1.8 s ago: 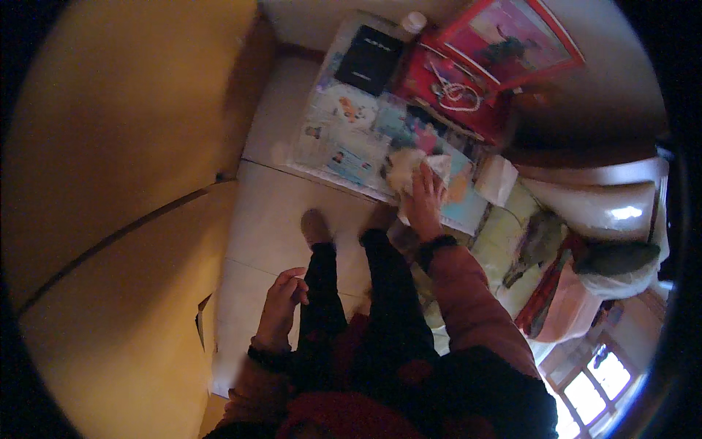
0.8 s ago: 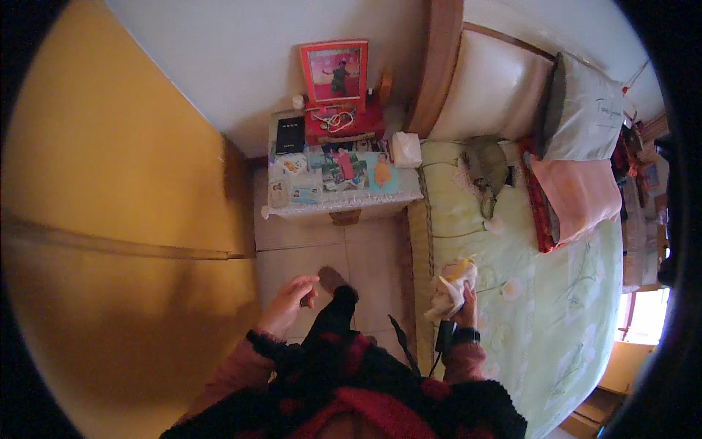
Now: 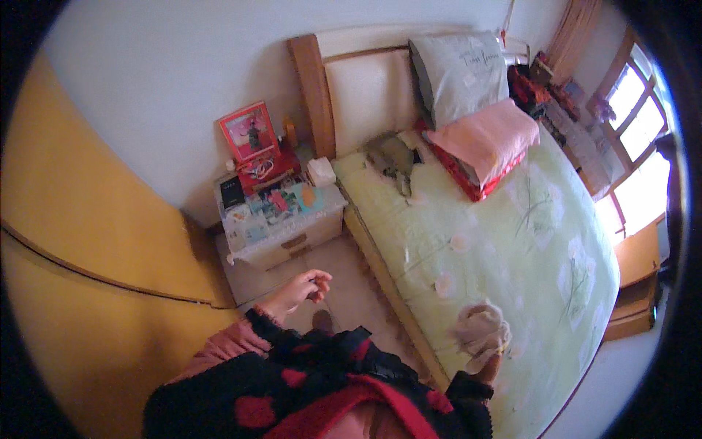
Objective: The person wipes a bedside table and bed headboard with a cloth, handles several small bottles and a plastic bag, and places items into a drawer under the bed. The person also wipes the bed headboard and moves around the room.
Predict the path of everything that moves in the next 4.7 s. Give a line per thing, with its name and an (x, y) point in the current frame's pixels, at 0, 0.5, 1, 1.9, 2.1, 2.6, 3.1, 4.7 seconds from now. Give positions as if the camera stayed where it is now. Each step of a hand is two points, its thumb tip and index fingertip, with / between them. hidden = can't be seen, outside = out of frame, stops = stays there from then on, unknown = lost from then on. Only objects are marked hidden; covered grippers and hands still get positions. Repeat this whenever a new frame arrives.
white cloth with yellow trim: (482, 329) (413, 214) (344, 102) (279, 98) (293, 92) (305, 44) (307, 81) (393, 53)
left hand: (316, 288)/(327, 278) (240, 263)/(248, 250) (226, 231)/(232, 217) (210, 195)/(216, 185) (212, 194)/(219, 185) (219, 180)/(226, 171) (229, 175)/(236, 168) (274, 121)/(279, 120)
right hand: (493, 333)/(488, 321) (416, 207)/(416, 193) (354, 72)/(334, 80) (287, 89)/(286, 84) (301, 86)/(300, 88) (307, 35)/(313, 37) (297, 89)/(311, 69) (379, 60)/(389, 56)

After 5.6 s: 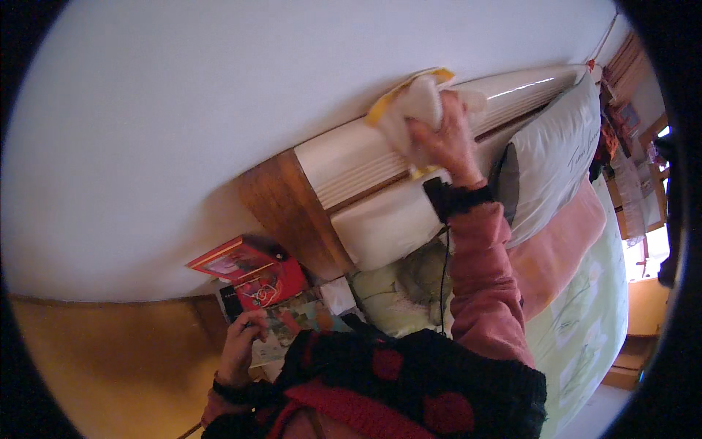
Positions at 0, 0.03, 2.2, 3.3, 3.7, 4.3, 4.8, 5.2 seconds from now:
white cloth with yellow trim: (415, 113) (400, 116) (363, 274) (459, 102) (490, 243) (493, 242) (492, 259) (468, 263)
gray pillow with lettering: (551, 159) (551, 159) (551, 159) (551, 159) (551, 159) (551, 159) (535, 164) (521, 159)
left hand: (257, 330)/(262, 315) (259, 329)/(263, 314) (247, 357)/(254, 349) (264, 290)/(271, 275) (342, 245)/(351, 239) (418, 242)/(420, 240) (409, 243)/(413, 242) (416, 242)/(421, 240)
right hand: (414, 123)/(424, 98) (400, 130)/(411, 103) (347, 273)/(359, 259) (456, 114)/(470, 107) (528, 214)/(496, 210) (513, 236)/(507, 227) (518, 256)/(513, 263) (493, 257)/(487, 261)

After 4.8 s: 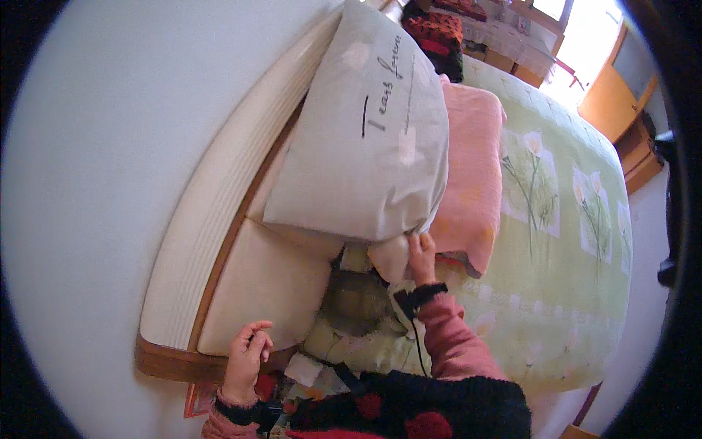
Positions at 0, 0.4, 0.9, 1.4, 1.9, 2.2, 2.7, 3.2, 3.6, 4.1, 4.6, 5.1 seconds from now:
white cloth with yellow trim: (389, 259) (370, 280) (337, 31) (328, 27) (304, 56) (240, 138) (160, 312) (225, 372) (228, 351) (326, 416) outside outside
gray pillow with lettering: (364, 134) (359, 136) (324, 137) stops
left hand: (262, 333)/(270, 326) (267, 328)/(273, 321) (189, 326)/(180, 317) (191, 337)/(189, 333) (187, 325)/(186, 322) (190, 322)/(186, 325) outside outside outside outside outside outside
right hand: (415, 233)/(416, 243) (390, 255)/(390, 261) (365, 19)/(349, 5) (319, 36)/(325, 25) (295, 59)/(306, 52) (229, 139)/(242, 116) (162, 328)/(161, 293) (215, 371)/(213, 349) (243, 357)/(222, 353) (333, 423)/(319, 408) outside outside

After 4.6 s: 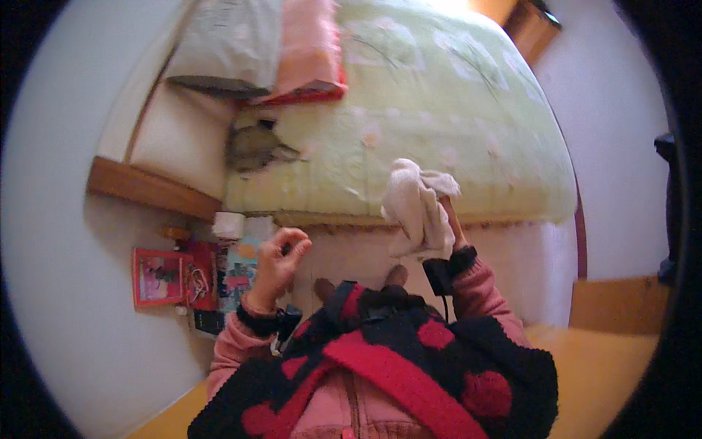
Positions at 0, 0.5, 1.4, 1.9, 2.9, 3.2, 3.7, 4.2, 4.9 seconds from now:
white cloth with yellow trim: (418, 206) (451, 238) (531, 232) (561, 226) (585, 167) (592, 160) (581, 120) (563, 85) (530, 48)
left hand: (307, 241)/(305, 239) (436, 225)/(432, 242) (524, 204)/(520, 212) (576, 217)/(570, 221) (599, 181)/(598, 184) (602, 161)/(600, 159) (591, 120)/(590, 121) (569, 87)/(566, 87) (534, 50)/(532, 47)
right hand: (401, 220)/(402, 183) (454, 228)/(438, 225) (546, 260)/(543, 259) (559, 260)/(564, 261) (600, 171)/(599, 169) (599, 163)/(593, 162) (588, 122)/(583, 123) (572, 80)/(569, 82) (536, 43)/(535, 39)

